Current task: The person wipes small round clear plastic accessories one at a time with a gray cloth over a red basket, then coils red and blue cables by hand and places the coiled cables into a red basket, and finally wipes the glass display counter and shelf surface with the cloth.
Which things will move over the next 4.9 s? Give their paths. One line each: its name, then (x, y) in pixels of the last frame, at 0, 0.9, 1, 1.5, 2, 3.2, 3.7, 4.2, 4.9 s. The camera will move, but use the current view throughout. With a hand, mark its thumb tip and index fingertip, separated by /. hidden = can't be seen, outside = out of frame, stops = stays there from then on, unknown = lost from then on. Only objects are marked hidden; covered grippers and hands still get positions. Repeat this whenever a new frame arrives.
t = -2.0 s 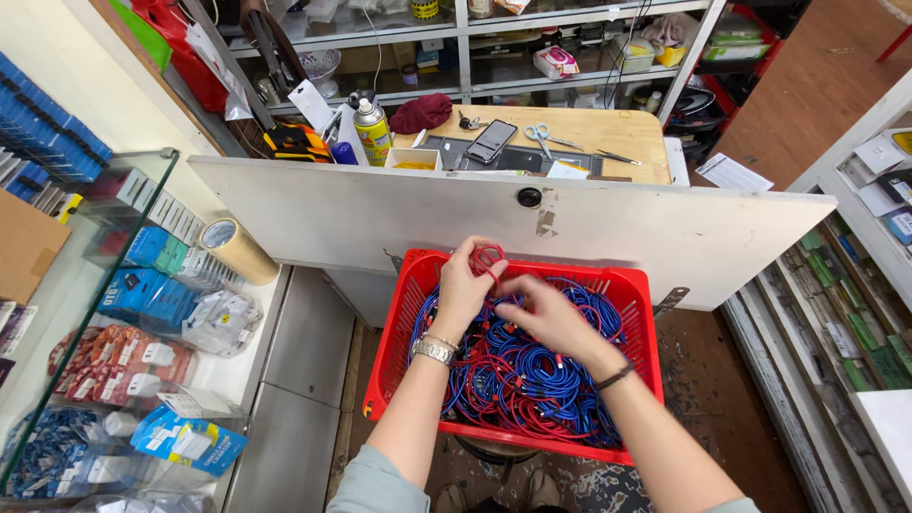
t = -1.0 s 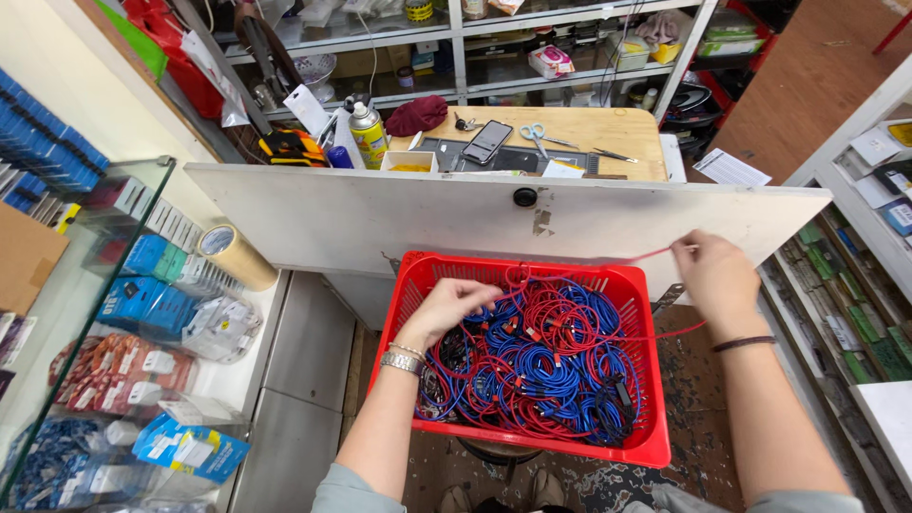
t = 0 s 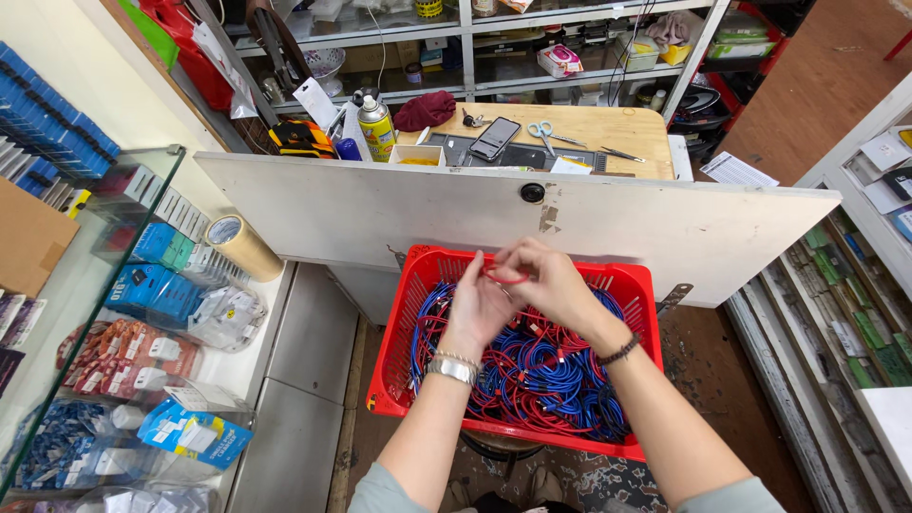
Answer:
red charging cable: (500, 274) (543, 284) (550, 284) (525, 315) (488, 267) (441, 350) hidden hidden hidden
red charging cable: (565, 317) (565, 317) (565, 317) (565, 317) (565, 317) (565, 317) (578, 310) (588, 277) (599, 275)
left hand: (474, 257)/(510, 261) (389, 235)/(407, 235) (386, 234)/(405, 235) (411, 229)/(434, 223) (475, 237)/(494, 251) (468, 320)/(458, 319) (566, 312)/(565, 288) (550, 280)/(559, 275) (504, 246)/(509, 245)
right hand: (504, 273)/(511, 278) (745, 304)/(752, 315) (757, 306)/(762, 318) (744, 245)/(733, 247) (496, 208)/(498, 214) (439, 361)/(442, 348) (581, 330)/(582, 305) (622, 270)/(610, 241) (646, 276)/(647, 261)

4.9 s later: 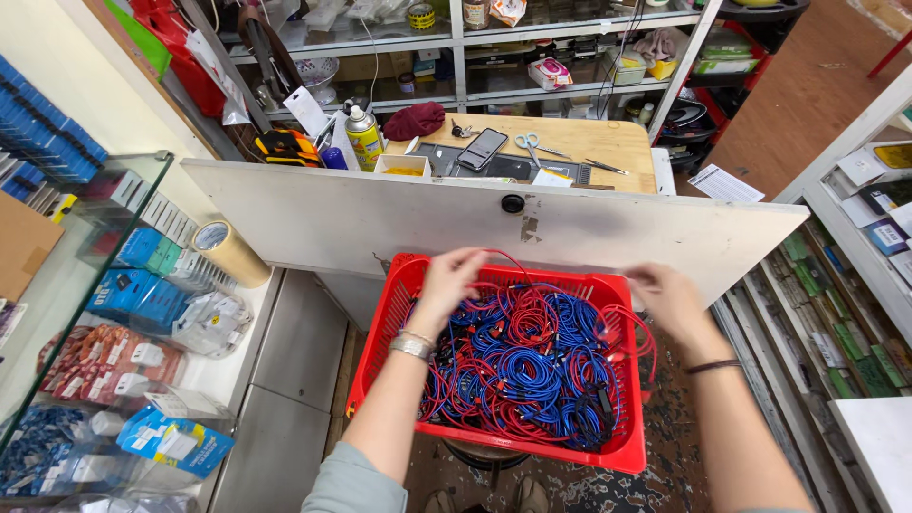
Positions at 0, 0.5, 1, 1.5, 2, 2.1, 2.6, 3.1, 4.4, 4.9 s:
red charging cable: (570, 285) (577, 232) (532, 268) (486, 279) (483, 250) (476, 249) (484, 251) (534, 309) (529, 261) (484, 298)
left hand: (483, 255)/(489, 254) (505, 314)/(481, 266) (502, 250)/(521, 245) (444, 250)/(468, 260) (457, 248)/(464, 235) (461, 255)/(462, 241) (417, 243)/(448, 252) (521, 294)/(529, 311) (442, 284)/(463, 301) (456, 247)/(466, 244)
right hand: (622, 286)/(623, 272) (588, 227)/(571, 234) (553, 304)/(545, 304) (618, 295)/(604, 307) (594, 263)/(582, 273) (591, 264)/(579, 273) (659, 241)/(646, 254) (580, 271)/(569, 280) (564, 247)/(550, 254) (529, 317)/(520, 335)

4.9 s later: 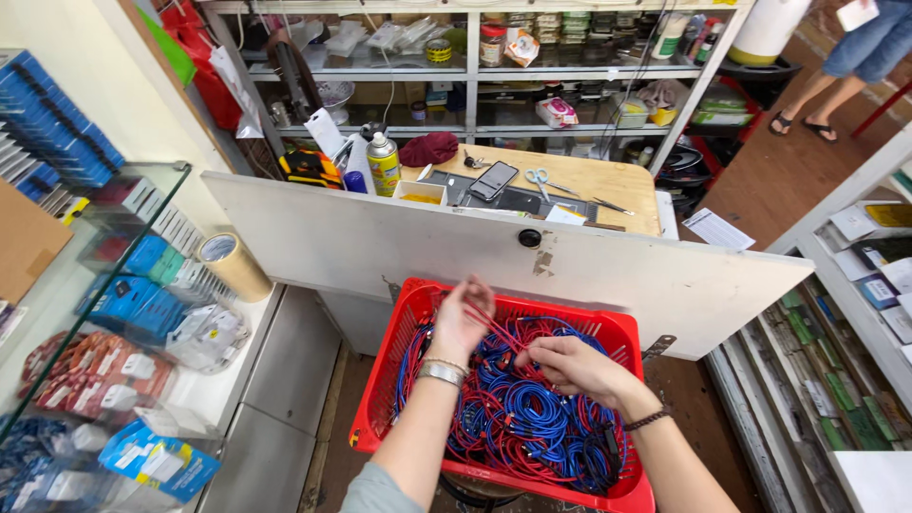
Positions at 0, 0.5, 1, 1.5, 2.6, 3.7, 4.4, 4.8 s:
red charging cable: (496, 331) (532, 321) (539, 292) (548, 300) (498, 396) (460, 323) (455, 371) hidden
left hand: (464, 276)/(473, 273) (427, 265)/(433, 267) (370, 257)/(377, 250) (371, 253)/(383, 246) (406, 249)/(425, 253) (459, 256)/(469, 264) (472, 351)/(462, 343) (531, 342)/(536, 303)
right hand: (535, 351)/(526, 368) (638, 310)/(623, 326) (742, 294)/(717, 302) (746, 327)/(745, 348) (669, 292)/(670, 317) (444, 368)/(442, 351) (492, 381)/(500, 378) (569, 332)/(571, 340)

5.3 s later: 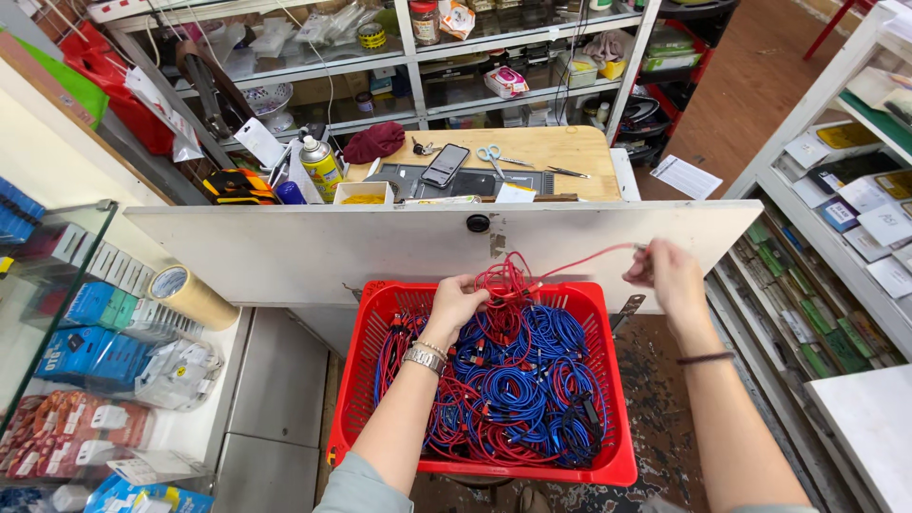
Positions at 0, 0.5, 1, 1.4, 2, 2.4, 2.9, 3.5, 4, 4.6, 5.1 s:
red charging cable: (513, 281) (474, 296) (481, 293) (495, 288) (488, 293) (504, 299) (491, 322) (515, 287) (505, 298) (485, 291) (438, 321)
left hand: (490, 291)/(491, 281) (440, 260)/(452, 260) (474, 280)/(482, 274) (460, 322)/(458, 313) (469, 271)/(479, 275) (444, 288)/(494, 332) (420, 262)/(430, 263) (379, 258)/(382, 257) (340, 272)/(343, 259) (254, 314)/(267, 302) (423, 259)/(441, 258)
right hand: (654, 237)/(637, 254) (556, 314)/(556, 306) (494, 283)/(490, 288) (572, 244)/(564, 256) (541, 281)/(542, 268) (477, 285)/(486, 281) (563, 336)/(566, 353) (689, 260)/(680, 279) (690, 264)/(681, 284) (662, 244)/(667, 270) (486, 250)/(481, 260)

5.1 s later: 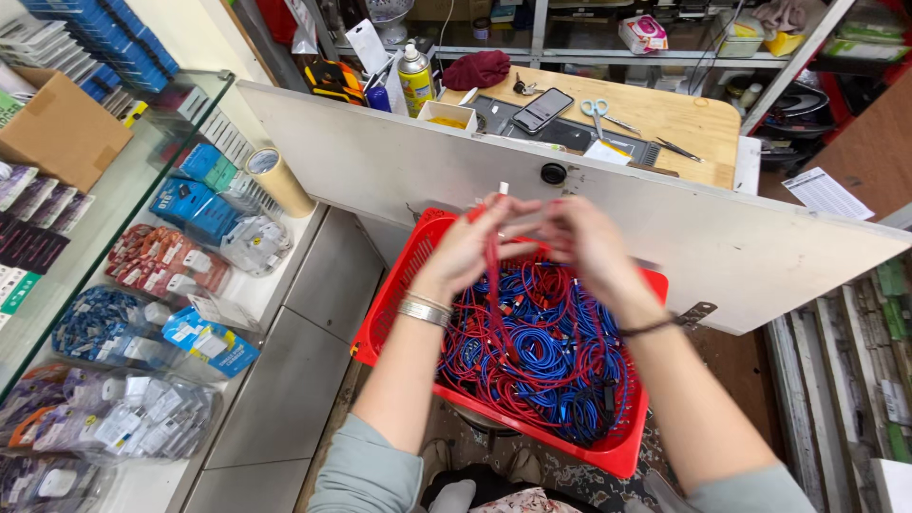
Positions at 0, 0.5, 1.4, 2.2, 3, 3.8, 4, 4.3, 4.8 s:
red charging cable: (493, 264) (472, 258) (457, 333) hidden hidden hidden hidden hidden hidden
gray cloth: hidden hidden hidden outside outside (339, 473) (235, 487) outside outside
left hand: (496, 199)/(515, 204) (487, 189)/(487, 207) (475, 315)/(469, 296) outside outside (282, 430)/(278, 406) (153, 490)/(164, 472) outside outside
right hand: (565, 209)/(556, 218) (488, 244)/(493, 219) (435, 363)/(466, 353) outside outside (377, 422)/(367, 403) (266, 416)/(264, 394) outside outside

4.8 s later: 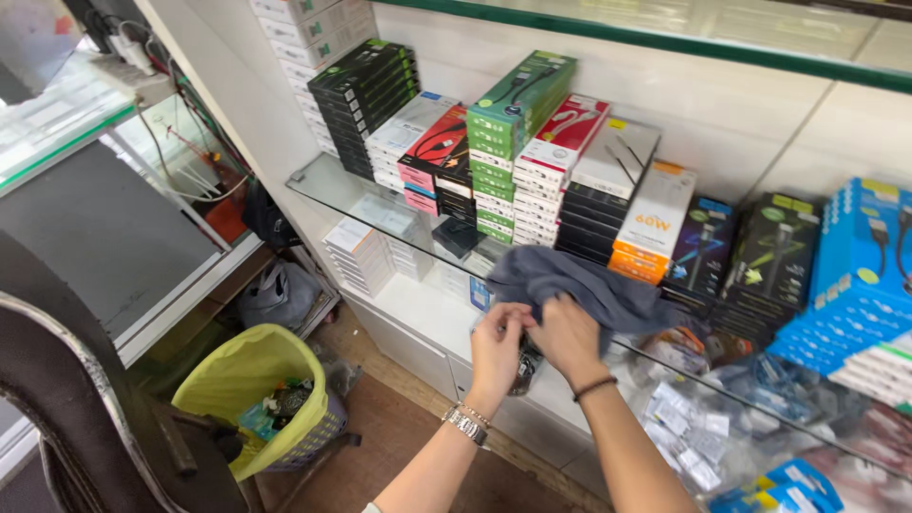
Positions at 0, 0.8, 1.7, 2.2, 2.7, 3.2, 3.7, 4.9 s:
gray cloth: (577, 289) (383, 203) (597, 338) (595, 392) (501, 392) (512, 379) (570, 412) (660, 442)
clear jar of black cased cables: (524, 368) (524, 368) (524, 368) (516, 357) (449, 336) (455, 340) (515, 364) (525, 353)
clear jar of white packaged accessories: (687, 432) (687, 432) (687, 432) (687, 432) (687, 432) (687, 432) (687, 432) (588, 459)
left hand: (518, 313)/(529, 313) (331, 199)/(332, 191) (470, 309)/(457, 291) (491, 367)/(474, 355) (414, 362)/(404, 335) (423, 366)/(424, 347) (482, 385)/(482, 364) (534, 433)/(542, 418)
right hand: (531, 319)/(546, 300) (343, 222)/(349, 209) (556, 374)/(582, 361) (579, 407)/(606, 404) (470, 375)/(482, 354) (491, 367)/(505, 359) (556, 414)/(578, 404) (641, 449)/(654, 440)

